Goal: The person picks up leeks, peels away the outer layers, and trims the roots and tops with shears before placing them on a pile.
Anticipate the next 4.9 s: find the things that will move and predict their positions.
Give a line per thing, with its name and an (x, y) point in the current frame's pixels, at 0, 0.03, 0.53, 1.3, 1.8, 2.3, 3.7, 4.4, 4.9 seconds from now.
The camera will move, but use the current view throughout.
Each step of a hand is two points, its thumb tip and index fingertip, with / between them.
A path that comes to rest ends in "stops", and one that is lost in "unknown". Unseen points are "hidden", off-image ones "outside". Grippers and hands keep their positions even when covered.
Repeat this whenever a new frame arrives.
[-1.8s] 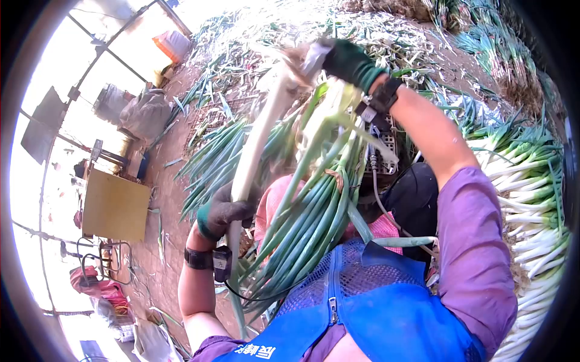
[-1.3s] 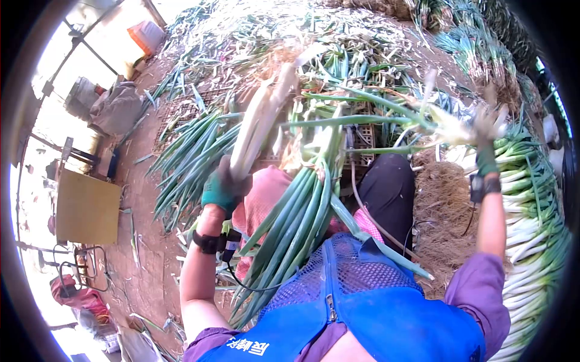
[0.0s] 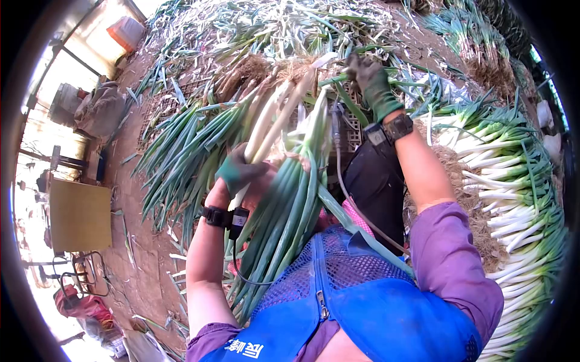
small bunch of leeks: (263, 138) (264, 138) (263, 139) (270, 144) (274, 131) (277, 131) (345, 124) (459, 144) (538, 250)
left hand: (268, 166)/(265, 153) (268, 165)/(265, 153) (267, 166)/(264, 153) (278, 165)/(273, 153) (273, 147)/(276, 146) (272, 149)/(275, 153) (211, 170)/(187, 153) (433, 91)/(460, 88) (391, 145)/(396, 117)
right hand: (340, 64)/(338, 67) (334, 71)/(334, 73) (367, 50)/(360, 51) (302, 104)/(301, 108) (326, 89)/(333, 57) (381, 55)/(379, 52) (430, 82)/(433, 72) (470, 213)/(483, 181) (527, 251)/(532, 256)

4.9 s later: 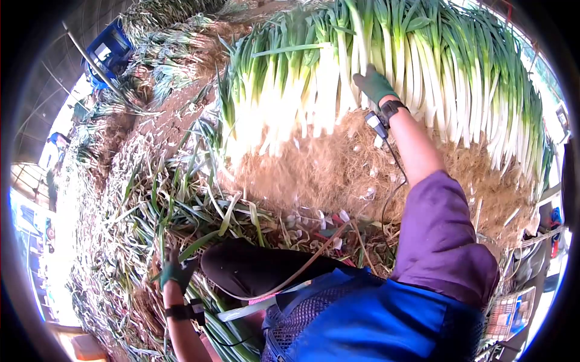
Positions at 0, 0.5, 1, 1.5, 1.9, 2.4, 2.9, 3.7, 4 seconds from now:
small bunch of leeks: (362, 52) (347, 61) hidden hidden hidden hidden hidden hidden hidden
bunch of partly peeled leeks: (217, 321) (218, 324) (197, 333) (199, 337) (202, 336) (212, 327) outside (179, 340) (174, 343)
left hand: (194, 264)/(175, 248) (206, 301)/(207, 304) (186, 327)/(189, 325) (168, 344)/(173, 345) (181, 336)/(182, 334) (212, 315)/(213, 310) (135, 360)/(136, 353) (176, 336)/(178, 335) (174, 336)/(175, 331)
right hand: (358, 74)/(369, 62) (343, 85)/(357, 74) (189, 288)/(189, 289) (166, 312)/(173, 307) (195, 315)/(200, 310) (226, 319)/(231, 315) (245, 328)/(249, 326) (181, 349)/(185, 346) outside/(202, 359)

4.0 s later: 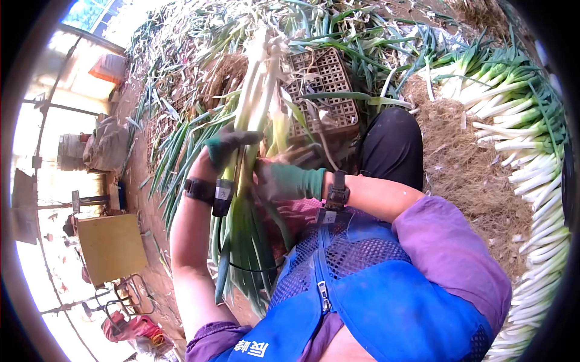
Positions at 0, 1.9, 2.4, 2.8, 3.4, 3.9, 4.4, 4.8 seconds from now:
bunch of partly peeled leeks: (249, 140) (249, 175) (264, 169) (259, 166) (154, 190) (111, 202) (121, 194) (114, 197)
left hand: (261, 135)/(261, 129) (272, 193)/(259, 169) (276, 195)/(258, 176) (276, 187)/(260, 171) (155, 188)/(154, 170) (91, 184)/(94, 182) (84, 144)/(80, 154) (81, 142)/(82, 150)
right hand: (251, 192)/(247, 182) (286, 111)/(272, 99) (356, 17)/(342, 5) (289, 60)/(292, 54) (499, 111)/(506, 116) (362, 9)/outside (176, 226)/(166, 223) (260, 280)/(253, 278)

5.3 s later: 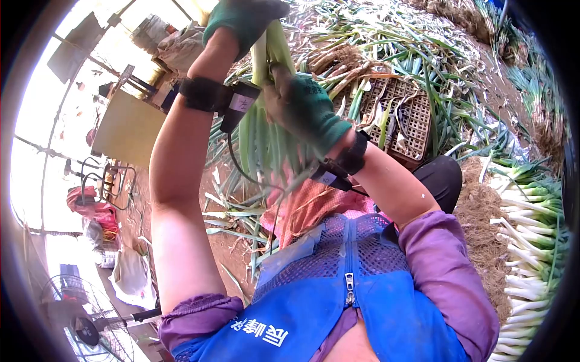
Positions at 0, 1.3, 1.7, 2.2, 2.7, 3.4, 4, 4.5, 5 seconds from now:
bunch of partly peeled leeks: (270, 50) (314, 57) (330, 56) (338, 60) (326, 41) (274, 58) (340, 75) (371, 109) (440, 173)
slender peeled leek: hidden (358, 109) (367, 108) (353, 56) hidden hidden hidden hidden hidden
left hand: (282, 4)/(263, 13) (324, 55)/(320, 53) (340, 62)/(337, 60) (350, 57)/(349, 54) (337, 35)/(345, 31) (273, 7)/(302, 5) (373, 57)/(367, 60) (369, 123)/(370, 130) (424, 180)/(426, 177)
right hand: (266, 88)/(271, 80) (490, 85)/(488, 85) (368, 108)/(366, 114) (336, 82)/(333, 69) (313, 56)/(307, 44) (321, 108)/(321, 88) (301, 132)/(298, 116) (357, 164)/(361, 143) (454, 169)/(457, 160)

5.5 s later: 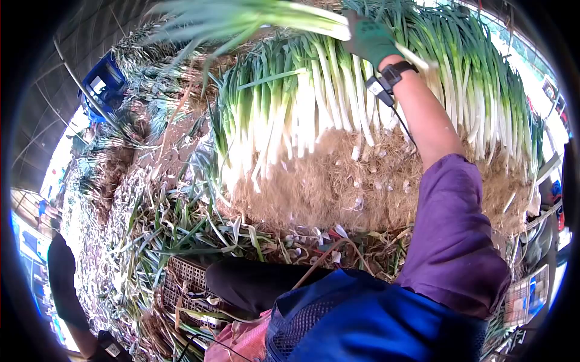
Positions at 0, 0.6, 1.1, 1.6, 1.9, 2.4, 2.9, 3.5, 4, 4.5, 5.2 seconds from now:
bunch of partly peeled leeks: (313, 20) (377, 80) (364, 74) (333, 78) hidden hidden hidden hidden hidden hidden hidden
air gun with hose: hidden hidden hidden hidden (171, 310) (150, 325) (164, 329) (174, 333) (180, 333) (180, 328) (209, 319)
bunch of unpeeled leeks: outside outside outside outside outside outside outside (200, 360) outside outside outside
left hand: (70, 253)/(57, 230) (201, 296)/(198, 290) (237, 316)/(237, 305) (248, 313)/(250, 309) (194, 319)/(196, 318) (190, 353)/(187, 348) outside outside outside outside (215, 349)/(202, 350)
right hand: (349, 38)/(350, 21) (366, 93)/(392, 78) (362, 97)/(375, 84) (334, 92)/(347, 72) (208, 250)/(197, 245) (171, 330)/(173, 330) (180, 335)/(182, 336) (186, 343)/(191, 345) (194, 344)/(198, 347) (191, 333)/(194, 332) (223, 318)/(202, 310)

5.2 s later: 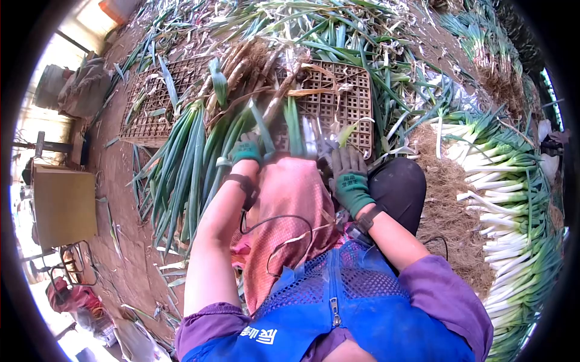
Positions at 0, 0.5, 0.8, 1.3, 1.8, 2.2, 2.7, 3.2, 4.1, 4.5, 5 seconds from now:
air gun with hose: (326, 158) (332, 152) (338, 151) (353, 158) (357, 209) (358, 148) (347, 184) (349, 173) (351, 186) (344, 160) (355, 181)
single leek: (265, 118) (250, 117) (326, 165) (315, 153) (317, 152) (326, 175) (326, 181) (325, 170) (312, 160) (319, 158) (321, 164)
left hand: (262, 157)/(251, 136) (241, 139)/(236, 139) (305, 153)/(306, 150) (309, 162)/(320, 159) (310, 162)/(311, 161) (318, 189)/(323, 179) (327, 185)/(319, 177) (336, 178)/(328, 174) (293, 175)/(307, 176) (310, 171)/(314, 165) (302, 141)/(294, 145)
right hand: (330, 177)/(339, 147) (331, 175)/(344, 154) (333, 165)/(334, 159) (348, 180)/(349, 165) (357, 235)/(357, 212) (352, 170)/(346, 164) (342, 207)/(344, 195) (343, 189)/(336, 189) (348, 210)/(354, 195) (340, 176)/(345, 173) (353, 203)/(357, 200)

